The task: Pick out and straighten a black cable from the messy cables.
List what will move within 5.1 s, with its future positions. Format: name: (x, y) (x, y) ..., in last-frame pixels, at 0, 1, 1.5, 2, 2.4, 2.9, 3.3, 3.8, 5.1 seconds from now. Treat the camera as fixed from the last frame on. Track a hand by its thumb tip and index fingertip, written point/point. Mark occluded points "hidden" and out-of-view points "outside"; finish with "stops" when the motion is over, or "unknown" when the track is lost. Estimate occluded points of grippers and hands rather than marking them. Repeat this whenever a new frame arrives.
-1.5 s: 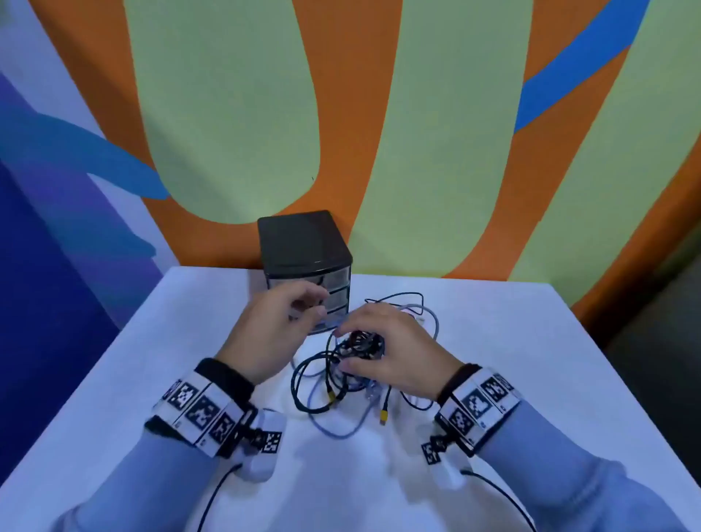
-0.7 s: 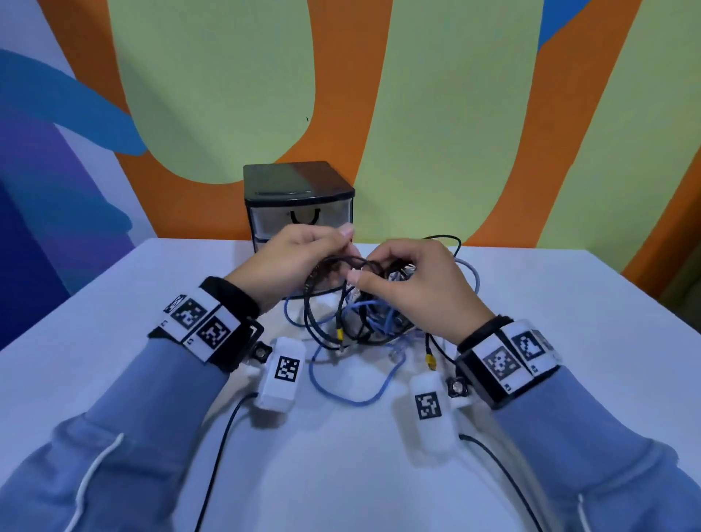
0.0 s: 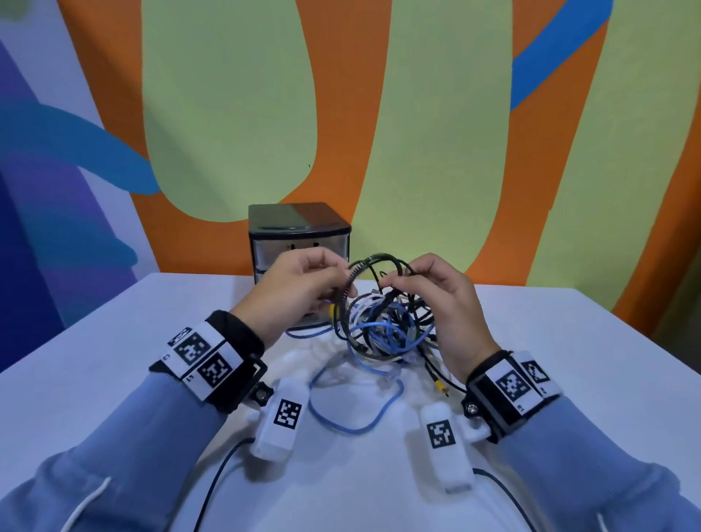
black cable with yellow plugs: (370, 269) (365, 306) (376, 326) (360, 316) (353, 309) (355, 303) (359, 306) (352, 313) (352, 331)
tangle of blue, black and white cables: (383, 324) (370, 348) (373, 356) (365, 345) (357, 340) (358, 338) (360, 334) (359, 330) (358, 339)
left hand: (347, 275)/(347, 279) (326, 283)/(324, 285) (403, 299)/(405, 287) (338, 297)/(348, 295) (325, 283)/(334, 281) (341, 283)/(345, 277) (349, 300)/(357, 289) (334, 264)/(333, 268) (358, 310)/(353, 326)
right hand: (393, 281)/(404, 287) (408, 276)/(413, 283) (400, 272)/(412, 291) (433, 242)/(423, 269) (411, 303)/(403, 317) (385, 338)/(383, 338) (389, 314)/(389, 312) (396, 311)/(389, 307) (385, 313)/(382, 306)

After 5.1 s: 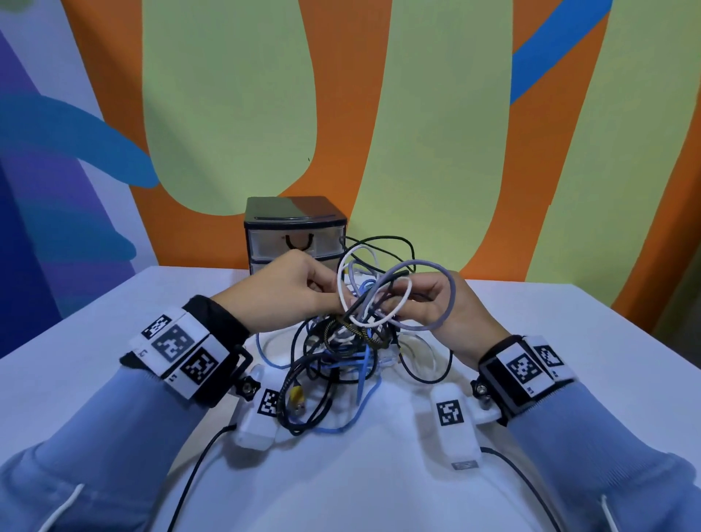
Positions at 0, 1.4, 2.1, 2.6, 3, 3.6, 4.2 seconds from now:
black cable with yellow plugs: (350, 320) (329, 273) (326, 262) (357, 264) (360, 272) (366, 267) (362, 257)
tangle of blue, black and white cables: (356, 329) (341, 312) (341, 346) (350, 332) (350, 335) (354, 335) (358, 345)
left hand: (356, 299)/(351, 315) (319, 219)/(317, 207) (313, 208)/(311, 179) (335, 253)/(335, 250) (354, 261)/(364, 258) (342, 263)/(342, 274) (354, 285)/(345, 288)
right hand: (383, 304)/(380, 297) (426, 245)/(414, 229) (347, 312)/(356, 299) (370, 279)/(379, 281) (371, 279)/(373, 280) (395, 269)/(392, 278) (388, 247)/(394, 265)

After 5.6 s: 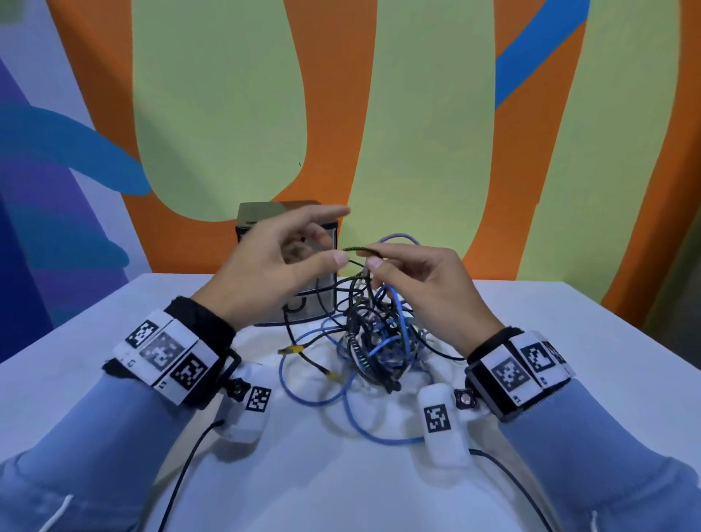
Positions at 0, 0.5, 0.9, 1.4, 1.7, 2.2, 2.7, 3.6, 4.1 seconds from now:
black cable with yellow plugs: (356, 251) (357, 266) (342, 280) (352, 311) (348, 304) (335, 256) (333, 221) (277, 239) (303, 263)
tangle of blue, black and white cables: (375, 338) (369, 339) (364, 340) (366, 347) (362, 342) (347, 321) (338, 324) (376, 304) (385, 291)
left hand: (345, 256)/(350, 218) (344, 276)/(348, 263) (334, 247)/(339, 278) (337, 320)/(334, 333) (332, 303)/(331, 313) (303, 226)/(316, 246) (295, 221)/(312, 219) (233, 182)/(229, 174) (332, 270)/(326, 267)
right hand: (375, 262)/(362, 249) (384, 291)/(371, 273) (374, 307)/(382, 284) (370, 310)/(378, 287) (377, 311)/(369, 281) (388, 292)/(373, 281) (366, 267)/(359, 252) (381, 276)/(384, 282) (395, 257)/(396, 269)

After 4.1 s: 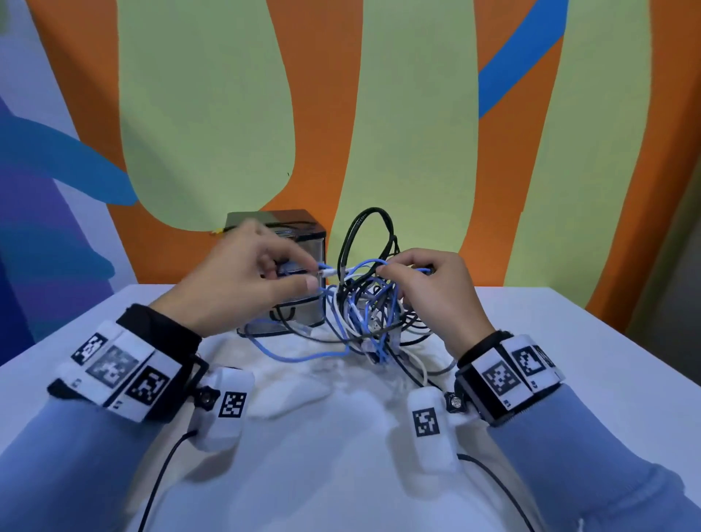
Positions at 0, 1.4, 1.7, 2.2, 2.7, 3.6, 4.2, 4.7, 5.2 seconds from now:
black cable with yellow plugs: (290, 274) (308, 240) (316, 261) (340, 276) (343, 235) (324, 221) (319, 197) (355, 223) (332, 341)
tangle of blue, black and white cables: (372, 302) (335, 338) (332, 346) (335, 352) (333, 347) (356, 347) (376, 340) (380, 340) (371, 352)
left hand: (320, 282)/(314, 278) (294, 219)/(290, 233) (335, 273)/(324, 283) (348, 282)/(342, 284) (288, 275)/(325, 253) (255, 191)/(241, 204) (183, 168)/(185, 163) (301, 236)/(302, 210) (332, 273)/(331, 248)
right hand: (382, 267)/(383, 279) (358, 282)/(357, 282) (354, 285)/(362, 273) (346, 291)/(351, 284) (393, 234)/(392, 240) (394, 234)/(396, 246) (441, 222)/(441, 236) (425, 223)/(418, 232) (365, 300)/(367, 315)

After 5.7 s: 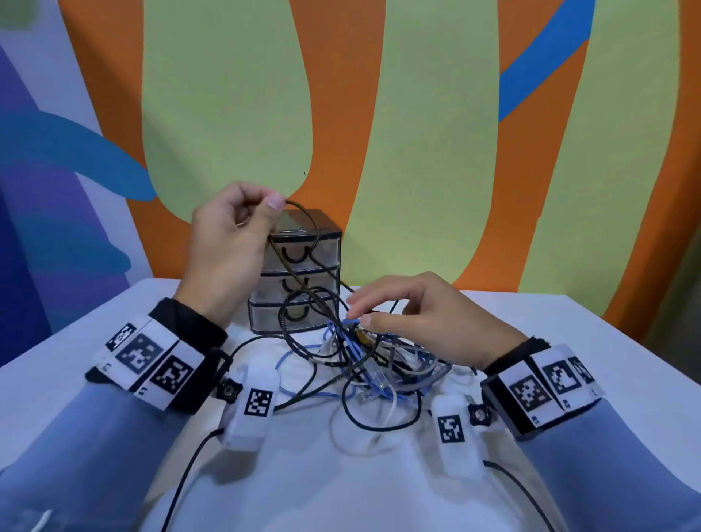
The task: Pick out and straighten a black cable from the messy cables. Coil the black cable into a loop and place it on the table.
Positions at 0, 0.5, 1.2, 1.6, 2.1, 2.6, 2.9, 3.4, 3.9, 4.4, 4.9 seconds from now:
black cable with yellow plugs: (296, 274) (270, 274) (353, 300) (352, 261) (349, 207) (371, 268) (314, 218) (359, 171) (335, 133) (361, 239) (370, 269)
tangle of blue, black and white cables: (378, 353) (376, 353) (382, 356) (379, 351) (362, 346) stops
left hand: (275, 195)/(279, 203) (207, 187)/(214, 193) (352, 294)/(365, 289) (323, 235)/(327, 236) (279, 219)/(282, 204) (362, 257)/(346, 283) (223, 155)/(243, 202) (280, 200)/(290, 228) (266, 172)/(279, 201) (347, 277)/(348, 290) (364, 285)/(347, 299)
right hand: (365, 318)/(354, 319) (363, 316)/(368, 338) (368, 339)/(359, 328) (369, 299)/(368, 283) (419, 247)/(411, 249) (374, 278)/(373, 260) (376, 279)/(365, 288) (430, 231)/(410, 235) (382, 162)/(361, 183) (386, 209)/(362, 198) (363, 233)/(344, 220)

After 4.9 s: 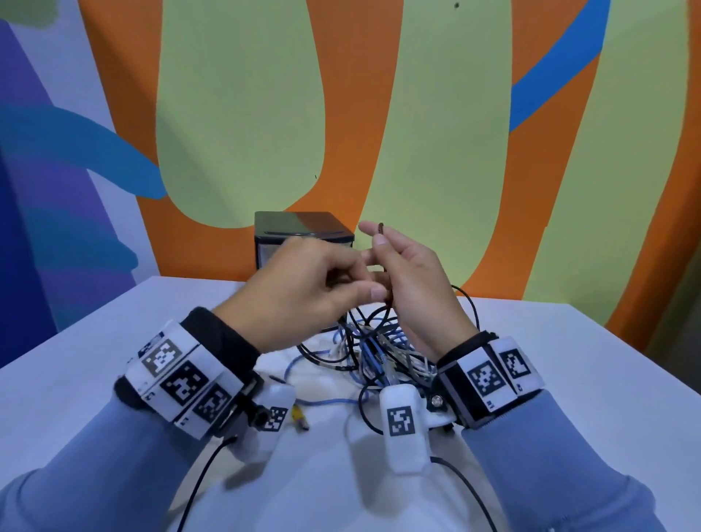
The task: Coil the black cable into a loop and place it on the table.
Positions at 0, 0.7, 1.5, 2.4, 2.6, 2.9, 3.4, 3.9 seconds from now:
black cable with yellow plugs: (386, 274) (364, 255) (392, 270) (350, 266) (368, 270) (397, 260) (362, 282) (356, 277)
left hand: (380, 291)/(363, 304) (338, 227)/(327, 241) (375, 286)/(355, 304) (339, 230)/(325, 248) (353, 274)/(359, 279) (369, 309)/(373, 311) (341, 254)/(325, 268) (338, 289)/(331, 296)
right hand: (379, 239)/(360, 225) (367, 244)/(328, 254) (395, 241)/(388, 222) (363, 254)/(335, 267) (383, 241)/(354, 233) (403, 241)/(401, 219) (354, 266)/(336, 270) (365, 248)/(363, 282)

